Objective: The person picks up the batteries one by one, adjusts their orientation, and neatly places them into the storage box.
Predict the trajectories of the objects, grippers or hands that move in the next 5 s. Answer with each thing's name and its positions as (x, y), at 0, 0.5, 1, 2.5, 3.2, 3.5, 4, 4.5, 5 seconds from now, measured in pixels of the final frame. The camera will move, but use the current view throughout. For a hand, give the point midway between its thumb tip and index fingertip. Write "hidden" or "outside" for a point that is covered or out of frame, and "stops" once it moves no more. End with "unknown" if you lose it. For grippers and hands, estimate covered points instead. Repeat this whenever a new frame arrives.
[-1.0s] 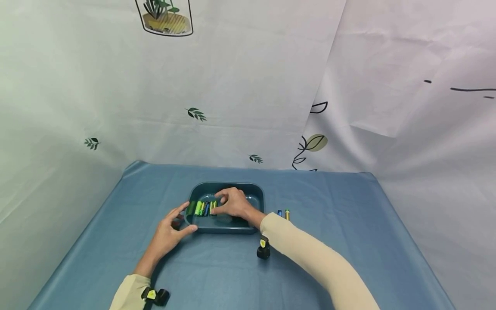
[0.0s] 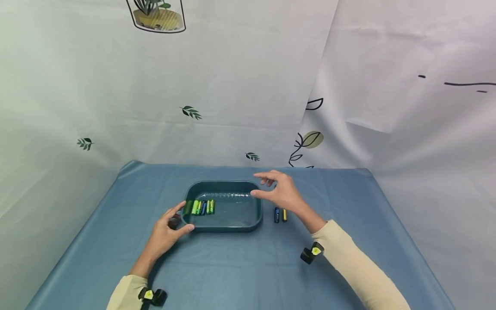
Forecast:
yellow battery with green tip: (284, 214) (284, 214) (284, 214) (284, 214) (285, 214) (285, 212) (287, 207) (285, 198) (276, 192)
right hand: (249, 187) (277, 193) (283, 204) (281, 215) (281, 217) (282, 216) (283, 210) (282, 202) (273, 195)

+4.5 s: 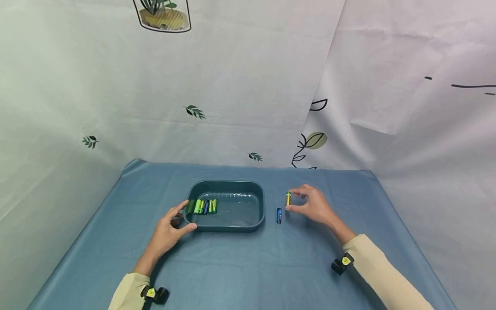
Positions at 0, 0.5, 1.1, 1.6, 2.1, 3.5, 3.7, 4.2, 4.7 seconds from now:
yellow battery with green tip: (288, 199) (279, 192) (262, 187) (249, 185) (241, 186) (223, 195) (222, 196) stops
right hand: (285, 203) (276, 195) (258, 190) (244, 187) (235, 188) (218, 196) (217, 198) stops

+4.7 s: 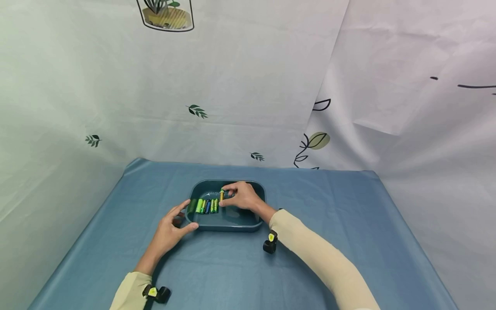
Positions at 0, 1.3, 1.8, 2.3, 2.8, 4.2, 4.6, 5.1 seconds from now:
right hand: (216, 198) (214, 205) (214, 206) (214, 208) (213, 206) (270, 199) (279, 205) (278, 213)

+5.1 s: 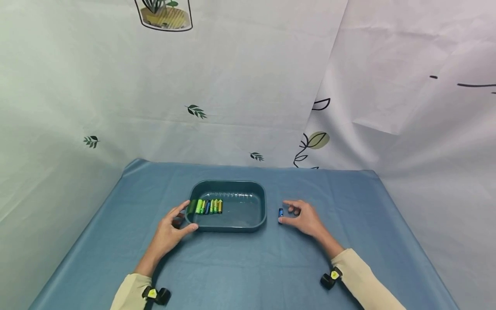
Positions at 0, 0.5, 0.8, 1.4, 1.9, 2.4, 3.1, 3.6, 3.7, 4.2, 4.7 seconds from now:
blue battery: (281, 214) (280, 215) (281, 216) (281, 215) (285, 211) (285, 202) (274, 192) (262, 188) (259, 187) (248, 186) (239, 188)
right hand: (278, 213) (278, 216) (278, 218) (278, 218) (281, 214) (282, 206) (269, 194) (256, 191) (253, 191) (242, 189) (234, 191)

